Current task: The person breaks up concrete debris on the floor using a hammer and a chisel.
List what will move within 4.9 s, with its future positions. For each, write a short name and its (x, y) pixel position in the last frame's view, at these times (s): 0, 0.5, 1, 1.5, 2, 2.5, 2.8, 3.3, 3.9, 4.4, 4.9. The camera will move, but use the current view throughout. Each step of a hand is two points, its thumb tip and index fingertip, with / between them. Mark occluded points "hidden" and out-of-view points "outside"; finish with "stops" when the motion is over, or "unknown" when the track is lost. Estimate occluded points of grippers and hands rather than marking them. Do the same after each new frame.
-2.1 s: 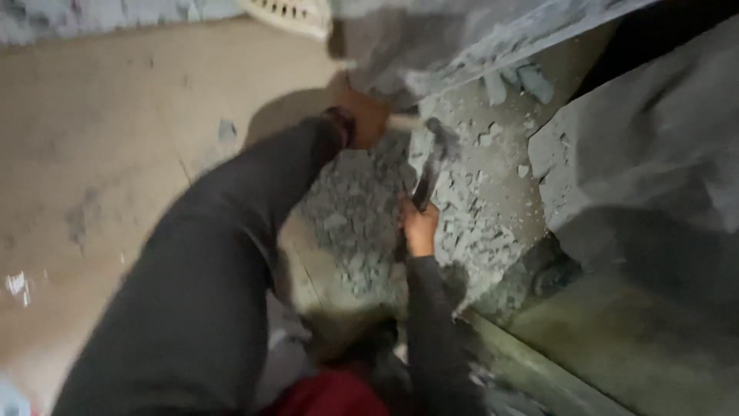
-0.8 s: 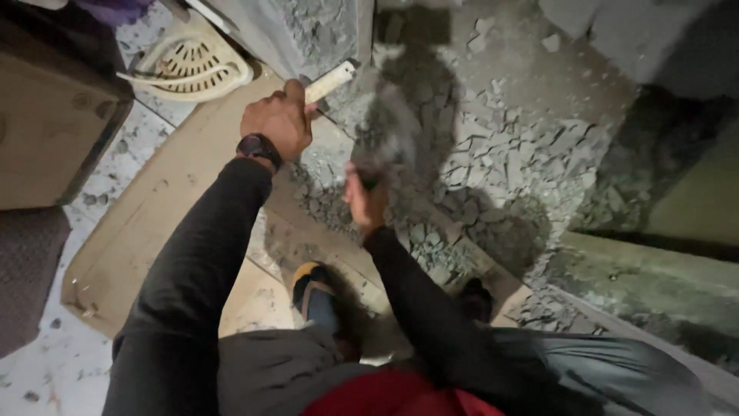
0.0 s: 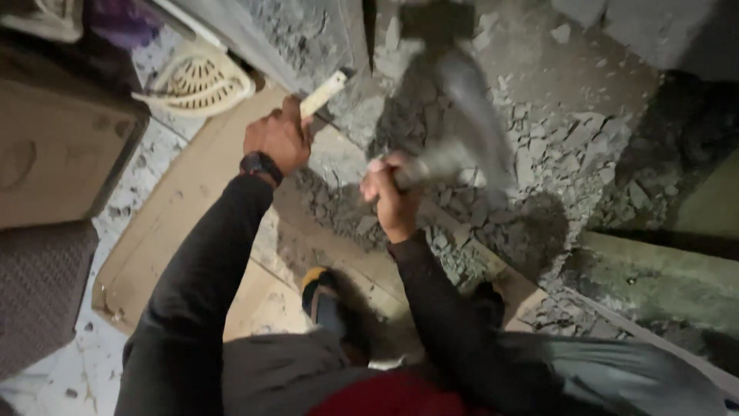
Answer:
claw hammer with dark handle: (445, 159) (428, 179) (366, 174) (386, 186) (430, 186) (380, 181) (373, 154) (378, 155) (373, 163) (378, 174) (385, 209)
chisel with white handle: (320, 96) (318, 98) (323, 153) (318, 104) (317, 99) (321, 104) (321, 96) (317, 95) (317, 96) (314, 83) (352, 162)
left hand: (310, 125)/(291, 119) (308, 128)/(289, 124) (307, 153)/(293, 140) (307, 126)/(286, 106) (308, 117)/(282, 109) (308, 116)/(284, 110) (307, 116)/(283, 103) (305, 116)/(282, 107) (302, 117)/(279, 108) (302, 123)/(286, 107) (333, 156)/(329, 151)
right hand: (373, 167)/(373, 186) (355, 172)/(362, 182) (348, 190)/(353, 209) (364, 190)/(370, 200) (372, 177)/(374, 187) (362, 186)/(363, 198) (355, 178)/(361, 184) (358, 172)/(363, 192) (357, 182)/(362, 204) (361, 193)/(364, 210) (375, 215)/(372, 218)

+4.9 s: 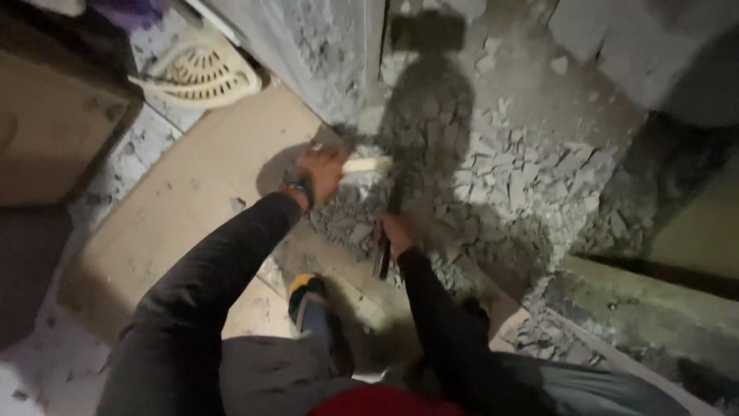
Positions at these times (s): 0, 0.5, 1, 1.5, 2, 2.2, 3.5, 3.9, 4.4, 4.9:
claw hammer with dark handle: (390, 214) (401, 210) (398, 205) (405, 190) (500, 178) (394, 157) (411, 196) (423, 179) (399, 154) (395, 156)
chisel with white handle: (361, 165) (353, 121) (349, 157) (350, 102) (352, 96) (352, 100) (346, 188) (354, 103) (348, 96) (348, 98)
left hand: (343, 158)/(339, 153) (337, 140)/(324, 121) (331, 178)/(320, 170) (345, 133)/(327, 130) (347, 130)/(328, 128) (347, 130)/(328, 129) (325, 196)/(314, 200) (348, 133)/(327, 127) (345, 121)/(327, 119) (345, 140)/(328, 132)
right hand: (380, 220)/(377, 222) (384, 217)/(387, 223) (379, 215)/(382, 221) (384, 188)/(385, 204) (436, 159)/(427, 191) (370, 174)/(369, 189) (388, 201)/(393, 208) (400, 182)/(403, 198) (375, 171)/(377, 186) (372, 175)/(374, 187)

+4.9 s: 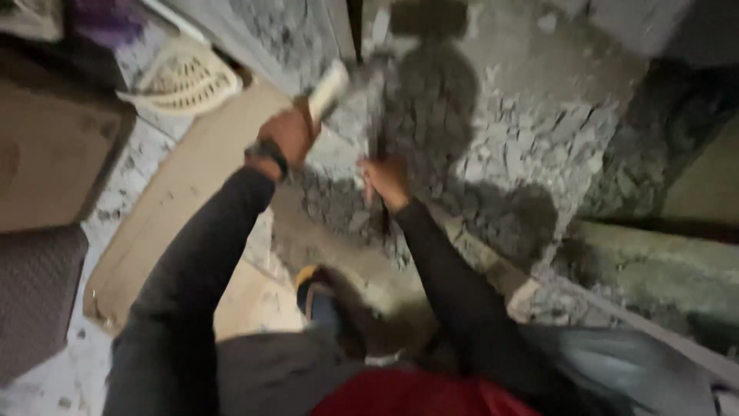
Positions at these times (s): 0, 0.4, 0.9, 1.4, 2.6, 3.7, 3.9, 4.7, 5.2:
claw hammer with dark handle: (376, 144) (397, 197) (397, 192) (391, 198) (342, 164) (372, 196) (371, 192) (369, 128) (349, 140)
chisel with white handle: (326, 92) (322, 161) (312, 97) (321, 111) (261, 151) (304, 101) (298, 96) (287, 92) (280, 89)
left hand: (327, 134)/(310, 129) (308, 172)/(299, 168) (305, 123)/(282, 104) (316, 136)/(298, 125) (245, 169)/(235, 168) (294, 126)/(280, 111) (287, 123)/(269, 101) (276, 108)/(255, 99) (278, 107)/(259, 98)
right hand: (357, 165)/(360, 177) (385, 199)/(386, 208) (382, 208)/(385, 214) (376, 213)/(383, 214) (319, 172)/(317, 180) (354, 208)/(360, 213) (355, 199)/(364, 210) (373, 159)/(380, 147) (353, 173)/(362, 182)

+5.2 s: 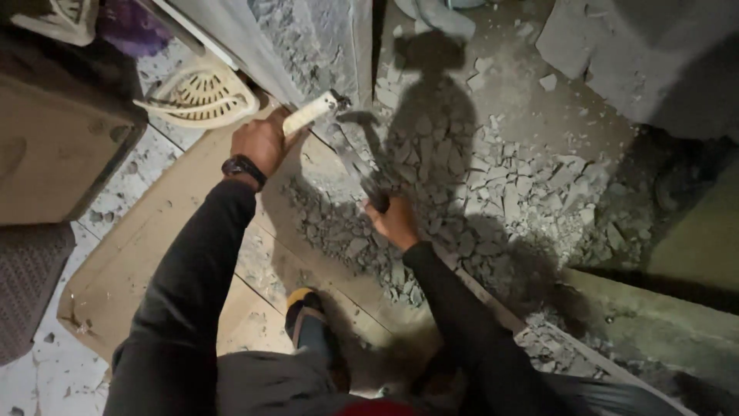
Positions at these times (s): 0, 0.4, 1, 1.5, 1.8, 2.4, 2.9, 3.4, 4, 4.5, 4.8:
claw hammer with dark handle: (364, 171) (368, 167) (363, 180) (366, 175) (390, 185) (388, 210) (356, 186) (360, 187) (372, 199) (383, 212) (396, 209)
chisel with white handle: (307, 114) (309, 111) (297, 126) (306, 131) (301, 208) (189, 100) (176, 108) (180, 101) (229, 106) (330, 120) (327, 103)
cream plastic corner shelf basket: (202, 95) (202, 95) (202, 95) (202, 95) (202, 95) (171, 97) (189, 102) (188, 108) (207, 99) stops
left hand: (303, 131)/(285, 120) (298, 133)/(285, 115) (301, 128)/(286, 109) (306, 139)/(294, 119) (285, 212)/(289, 189) (189, 130)/(172, 141) (186, 114)/(169, 117) (181, 92)/(170, 96) (219, 129)/(217, 117) (331, 146)/(314, 143) (321, 128)/(302, 128)
right hand: (363, 203)/(371, 212) (370, 196)/(379, 200) (357, 205)/(364, 201) (362, 192)/(369, 195) (378, 203)/(381, 211) (377, 222)/(391, 208) (358, 209)/(357, 192) (365, 206)/(379, 201) (363, 210)/(372, 192) (367, 221)/(374, 227) (382, 226)/(385, 225)

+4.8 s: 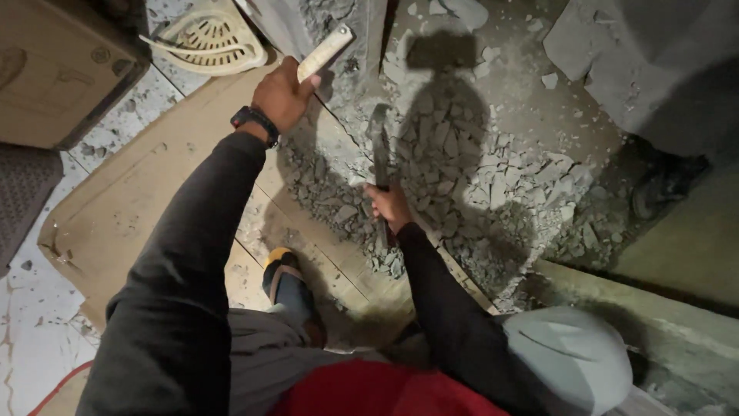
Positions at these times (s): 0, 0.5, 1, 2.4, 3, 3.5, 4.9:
claw hammer with dark handle: (381, 173) (395, 111) (411, 90) (393, 93) (408, 84) (387, 189) (334, 165)
chisel with white handle: (323, 54) (326, 59) (321, 62) (320, 60) (323, 69) (331, 137) (274, 145)
left hand: (314, 79)/(296, 77) (313, 82)/(296, 69) (309, 82)/(293, 74) (307, 88)/(288, 81) (312, 100)/(295, 90) (296, 143)/(294, 130) (252, 147)/(243, 135)
right hand: (366, 188)/(369, 189) (395, 141)/(389, 147) (398, 142)/(391, 151) (377, 119)/(382, 158) (401, 106)/(396, 138) (374, 185)/(373, 192) (336, 148)/(331, 160)

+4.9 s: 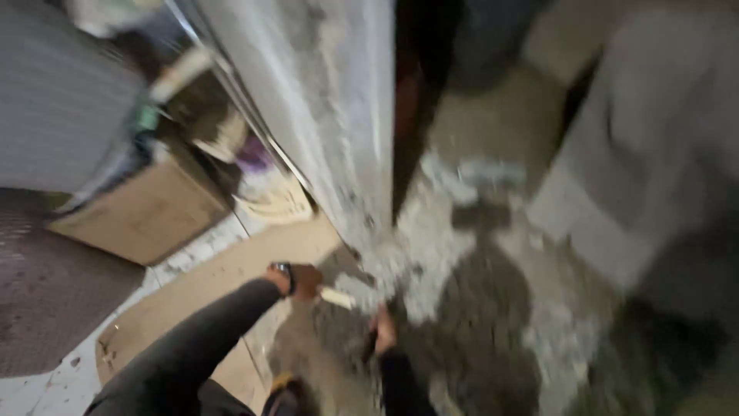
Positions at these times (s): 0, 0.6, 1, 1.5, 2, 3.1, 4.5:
claw hammer with dark handle: (381, 321) (392, 312) (391, 306) (396, 309) (398, 339) (425, 316) (435, 330)
chisel with white handle: (335, 297) (344, 339) (338, 334) (344, 331) (374, 281) (394, 255) (389, 254)
left hand: (318, 297)/(313, 288) (320, 346)/(305, 338) (312, 350)/(306, 336) (319, 346)/(312, 333) (353, 290)/(346, 288) (383, 271)/(372, 266) (380, 266)/(370, 261)
right hand: (384, 306)/(379, 317) (376, 311)/(376, 311) (380, 310)/(380, 309) (378, 319)/(376, 316) (384, 341)/(384, 345) (404, 309)/(399, 323) (416, 310)/(411, 325)

